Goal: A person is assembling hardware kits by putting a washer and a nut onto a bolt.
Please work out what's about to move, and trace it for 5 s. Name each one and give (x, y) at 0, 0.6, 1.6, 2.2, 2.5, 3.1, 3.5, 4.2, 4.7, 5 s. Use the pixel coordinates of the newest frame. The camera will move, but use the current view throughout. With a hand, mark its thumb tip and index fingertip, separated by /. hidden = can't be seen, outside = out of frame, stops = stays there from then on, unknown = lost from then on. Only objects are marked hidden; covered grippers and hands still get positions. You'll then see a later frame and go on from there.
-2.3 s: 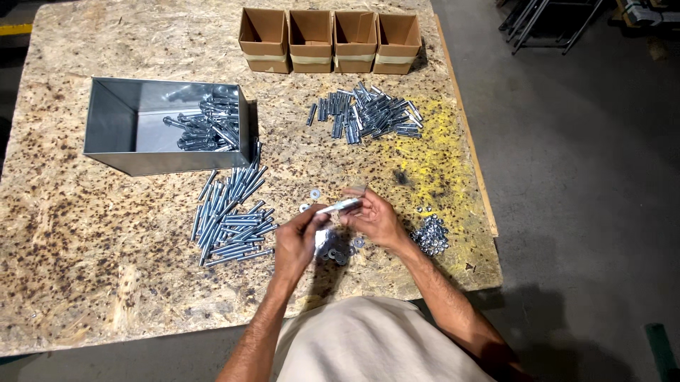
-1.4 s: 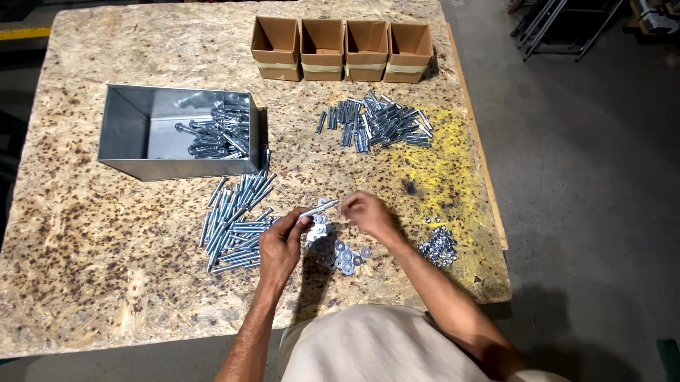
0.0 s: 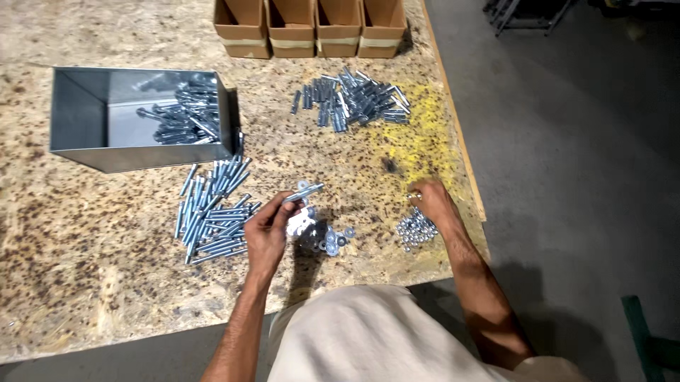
steel bolt with sleeve: (303, 193) (320, 197) (287, 206) (313, 190) (318, 195) (325, 199) (322, 196) (225, 125) hidden hidden
small hex nut: hidden hidden hidden (332, 182) (339, 189) (346, 195) (341, 190) hidden hidden hidden
left hand: (289, 206)/(291, 192) (303, 206)/(306, 195) (276, 219)/(278, 208) (297, 201)/(298, 190) (300, 206)/(303, 195) (308, 208)/(310, 199) (306, 209)/(309, 199) (217, 144)/(225, 141) (202, 107)/(195, 91) (202, 131)/(203, 139)
right hand: (409, 198)/(407, 188) (348, 186)/(351, 180) (323, 144)/(322, 140) (331, 184)/(336, 175) (339, 196)/(338, 179) (354, 187)/(355, 199) (360, 185)/(360, 194) (346, 195)/(351, 176) (363, 205)/(364, 193) (363, 205)/(363, 194)

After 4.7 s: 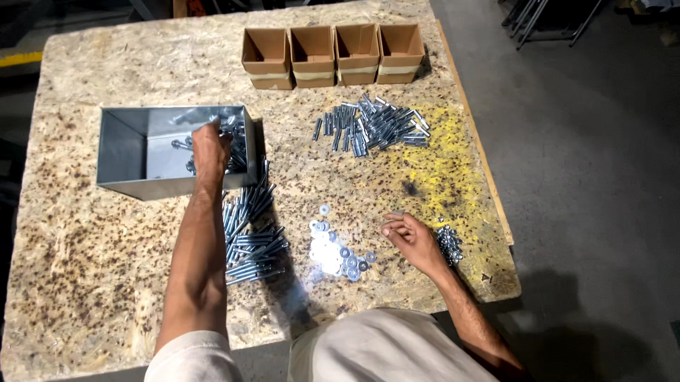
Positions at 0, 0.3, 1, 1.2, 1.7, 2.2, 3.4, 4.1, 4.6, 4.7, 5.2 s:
steel bolt: hidden hidden hidden (254, 190) (331, 243) (330, 238) (326, 224) (308, 227) (333, 222) stops
metal anchor sleeve: hidden hidden hidden hidden hidden (367, 154) (327, 224) (308, 227) (334, 222) stops
left hand: (232, 139)/(226, 124) (233, 165)/(234, 173) (268, 219)/(267, 218) (265, 215)/(263, 204) (313, 228)/(314, 221) (314, 228)/(313, 222) (310, 234)/(307, 224) (293, 236)/(289, 229) (319, 229)/(313, 221) stops
right hand: (387, 232)/(388, 219) (387, 232)/(387, 220) (381, 248)/(380, 241) (382, 245)/(380, 238) (372, 162)/(369, 151) (369, 164)/(371, 158) (390, 214)/(391, 204) (331, 243)/(334, 238) (349, 227)/(356, 213) (351, 229)/(357, 213) (391, 205)/(393, 188)

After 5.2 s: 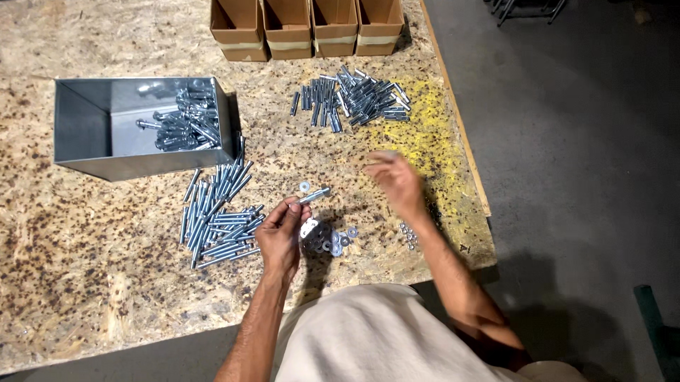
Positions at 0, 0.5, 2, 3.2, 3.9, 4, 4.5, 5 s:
steel bolt: (312, 196) (312, 197) (328, 198) (184, 121) hidden hidden hidden hidden
metal anchor sleeve: (313, 196) (313, 197) (330, 198) hidden hidden hidden hidden hidden
flat steel washer: (325, 192) (326, 191) (348, 194) hidden hidden hidden hidden hidden
small hex nut: hidden (420, 193) (353, 193) hidden hidden hidden hidden hidden
steel bolt: hidden hidden hidden hidden hidden hidden (205, 187) (317, 208)
left hand: (296, 207)/(294, 199) (297, 207)/(293, 197) (312, 207)/(304, 195) (192, 122)/(194, 114) (209, 193)/(214, 184) (235, 197)/(234, 191) (237, 194)/(237, 195) (314, 215)/(316, 216)
right hand: (369, 176)/(371, 159) (413, 201)/(414, 190) (367, 181)/(368, 212) (372, 202)/(367, 194) (360, 209)/(358, 203) (356, 216)/(354, 209) (368, 217)/(366, 212) (355, 223)/(354, 213)

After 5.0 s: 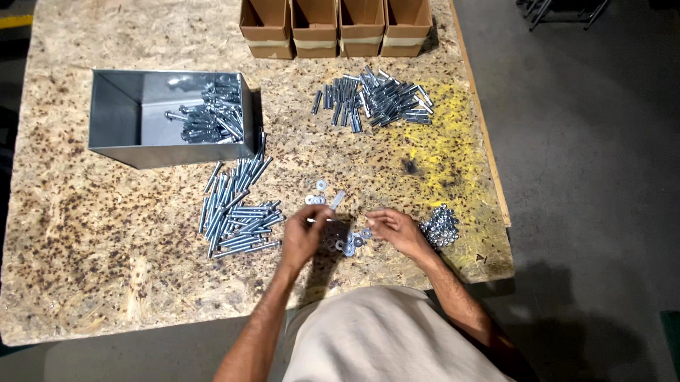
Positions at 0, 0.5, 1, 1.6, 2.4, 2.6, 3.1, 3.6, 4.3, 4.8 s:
steel bolt: (334, 205) (353, 218) (338, 207) (334, 205) (344, 204) (344, 207) (352, 211) (335, 208) (334, 204) (336, 201)
metal anchor sleeve: hidden hidden hidden (360, 136) (376, 186) (376, 190) (359, 208) (338, 208) (335, 204) (337, 201)
left hand: (330, 212)/(332, 212) (351, 223)/(351, 216) (331, 217)/(330, 207) (323, 216)/(322, 206) (328, 218)/(329, 206) (327, 219)/(328, 207) (340, 219)/(337, 201) (316, 213)/(318, 206) (317, 209)/(318, 202) (317, 208)/(318, 201)
right hand: (371, 223)/(370, 213) (369, 210)/(367, 204) (362, 141)/(362, 131) (363, 145)/(363, 140) (378, 187)/(382, 174) (378, 189)/(383, 177) (355, 215)/(361, 197) (366, 240)/(364, 234) (370, 214)/(367, 203) (363, 200)/(365, 191)

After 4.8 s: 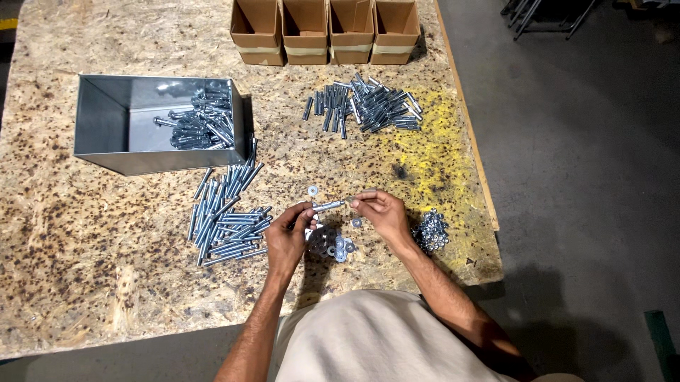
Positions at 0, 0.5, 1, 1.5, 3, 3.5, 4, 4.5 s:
small hex nut: hidden hidden hidden hidden hidden (394, 194) (351, 201) (359, 201)
right hand: (355, 205)/(356, 196) (349, 211)/(351, 202) (352, 210)/(354, 204) (351, 215)/(352, 194) (424, 216)/(426, 216) (395, 199)/(391, 188) (357, 206)/(354, 195) (360, 210)/(361, 192)

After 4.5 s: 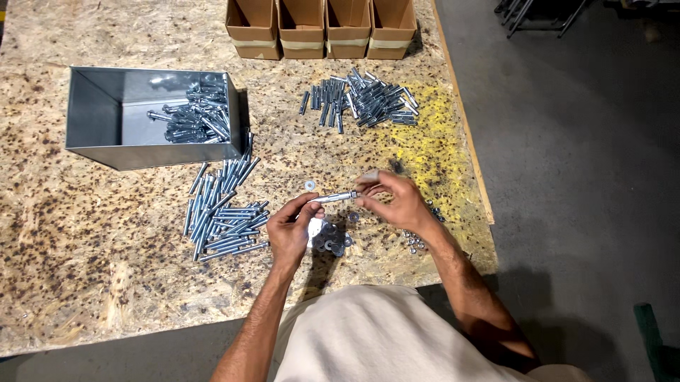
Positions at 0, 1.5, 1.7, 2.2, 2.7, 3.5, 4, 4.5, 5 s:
steel bolt: (335, 197) (217, 139) hidden hidden hidden hidden hidden hidden hidden
steel bolt: hidden hidden hidden hidden hidden (357, 194) (362, 181) (371, 180) (372, 164)
left hand: (314, 203)/(312, 193) (211, 125)/(211, 135) (198, 118)/(193, 119) (223, 126)/(223, 118) (253, 178)/(253, 174) (355, 195)/(357, 195) (340, 129)/(339, 131) (337, 123)/(336, 120) (322, 156)/(317, 147)
right hand: (358, 203)/(358, 185) (364, 204)/(363, 189) (374, 207)/(371, 196) (378, 205)/(376, 198) (369, 215)/(366, 208) (366, 192)/(365, 175) (381, 180)/(379, 176) (391, 184)/(386, 177) (391, 173)/(389, 165)

